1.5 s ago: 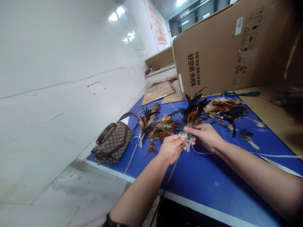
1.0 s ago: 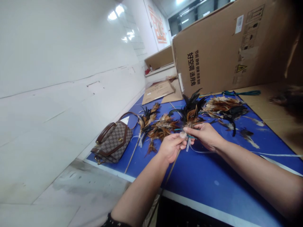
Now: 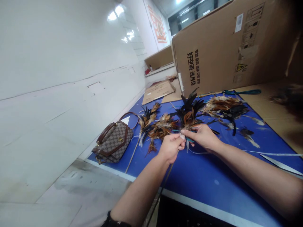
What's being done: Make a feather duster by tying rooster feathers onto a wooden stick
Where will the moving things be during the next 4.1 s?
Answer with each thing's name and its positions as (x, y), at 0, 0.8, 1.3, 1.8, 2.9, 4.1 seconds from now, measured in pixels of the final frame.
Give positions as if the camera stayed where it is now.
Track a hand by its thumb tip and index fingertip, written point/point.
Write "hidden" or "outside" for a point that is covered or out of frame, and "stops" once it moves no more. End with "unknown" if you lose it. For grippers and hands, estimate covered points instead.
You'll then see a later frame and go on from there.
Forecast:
feather duster on wooden stick: (187, 124) (166, 121) (166, 120) (167, 117) (179, 117) (179, 117)
translucent white ribbon: (194, 152) (178, 133) (179, 133) (180, 132) (202, 156) (191, 148)
left hand: (188, 136)/(184, 144) (170, 128)/(170, 132) (169, 126)/(168, 133) (170, 123)/(168, 130) (182, 129)/(180, 133) (181, 131)/(181, 131)
right hand: (181, 131)/(184, 137) (180, 130)/(181, 140) (183, 126)/(182, 136) (184, 124)/(182, 134) (186, 127)/(184, 129) (189, 119)/(190, 121)

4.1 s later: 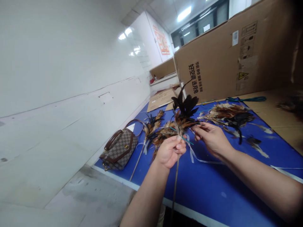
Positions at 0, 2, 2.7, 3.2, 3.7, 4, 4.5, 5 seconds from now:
feather duster on wooden stick: (182, 125) (200, 125) (209, 98) (236, 92) (225, 92) (223, 89) (223, 91) (227, 87)
translucent white ribbon: (194, 156) (206, 157) (218, 134) (239, 140) (238, 135) (235, 135) (229, 132) (231, 130)
left hand: (183, 139)/(184, 139) (191, 133)/(189, 142) (199, 115)/(205, 108) (217, 119)/(222, 103) (215, 105)/(219, 101) (214, 101)/(218, 97) (212, 101)/(217, 98) (222, 95)/(221, 103)
right hand: (191, 127)/(193, 129) (199, 134)/(207, 141) (214, 114)/(213, 117) (232, 98)/(234, 100) (237, 97)/(232, 97) (232, 99)/(230, 101) (223, 101)/(223, 105) (225, 97)/(224, 101)

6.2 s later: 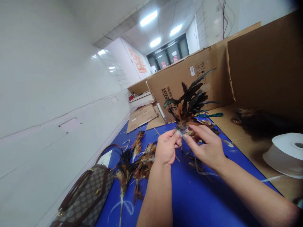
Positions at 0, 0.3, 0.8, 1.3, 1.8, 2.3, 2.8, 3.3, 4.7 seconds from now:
feather duster on wooden stick: (183, 120) (182, 121) (186, 123) (188, 125) (180, 122) (175, 122) (174, 121) (171, 120) hidden
translucent white ribbon: (197, 166) (196, 166) (193, 164) (191, 163) (192, 166) (185, 135) (181, 136) (181, 136) hidden
left hand: (182, 131)/(182, 137) (182, 131)/(181, 137) (184, 133)/(183, 137) (186, 132)/(186, 137) (180, 131)/(179, 135) (176, 131)/(174, 135) (174, 129)/(174, 135) (171, 129)/(172, 133) unknown
right hand: (188, 137)/(187, 127) (188, 140)/(182, 134) (185, 138)/(187, 146) (183, 138)/(189, 147) (182, 142)/(181, 142) (190, 138)/(190, 135) (184, 140)/(185, 140) (186, 141)/(187, 140) unknown

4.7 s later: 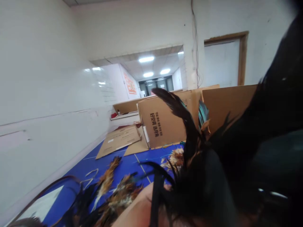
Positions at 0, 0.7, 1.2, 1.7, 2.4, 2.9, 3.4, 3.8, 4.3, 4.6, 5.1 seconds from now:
feather duster on wooden stick: hidden hidden (155, 148) (160, 149) (160, 147) (161, 147) (163, 147) (164, 148) (167, 150) stops

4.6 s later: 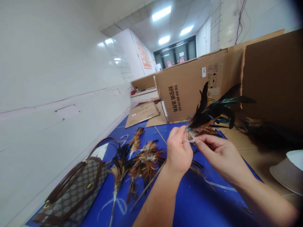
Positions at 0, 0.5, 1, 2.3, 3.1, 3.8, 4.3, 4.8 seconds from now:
feather duster on wooden stick: (194, 122) (192, 121) (189, 121) (189, 119) (192, 133) (179, 130) (176, 127) (172, 125)
translucent white ribbon: (194, 139) (192, 142) (191, 142) (190, 140) (203, 183) (183, 142) stops
left hand: (185, 134)/(190, 127) (184, 132)/(189, 128) (182, 131)/(187, 127) (183, 130)/(187, 129) (194, 143)/(192, 147) (181, 137)/(179, 142) (177, 136)/(176, 139) (174, 137)/(172, 136)
right hand: (195, 141)/(192, 143) (193, 144)/(195, 150) (194, 146)/(193, 152) (193, 145)/(188, 141) (193, 145)/(193, 153) (188, 148)/(185, 151) (189, 150)/(186, 151) (190, 150)/(187, 150)

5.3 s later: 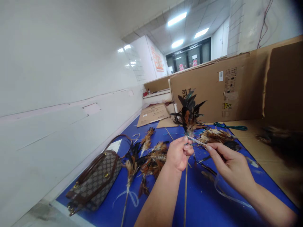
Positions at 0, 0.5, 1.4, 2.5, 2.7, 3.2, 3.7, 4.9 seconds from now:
feather duster on wooden stick: (188, 127) (192, 132) (186, 128) (208, 136) (208, 137) (207, 137) (204, 139) (202, 137)
translucent white ribbon: (200, 143) (198, 147) (199, 145) (228, 194) (227, 193) (228, 192) (226, 191) (227, 190)
left hand: (191, 137)/(189, 140) (195, 139)/(193, 145) (189, 140)/(185, 141) (211, 147)/(207, 150) (212, 147)/(207, 150) (215, 148)/(209, 154) (210, 146)/(206, 153) (207, 149)/(205, 152)
right hand: (208, 149)/(204, 150) (203, 156)/(199, 157) (206, 151)/(205, 154) (210, 145)/(211, 149) (213, 145)/(212, 149) (210, 145)/(210, 148) (211, 152)/(214, 144) (211, 150)/(212, 150)

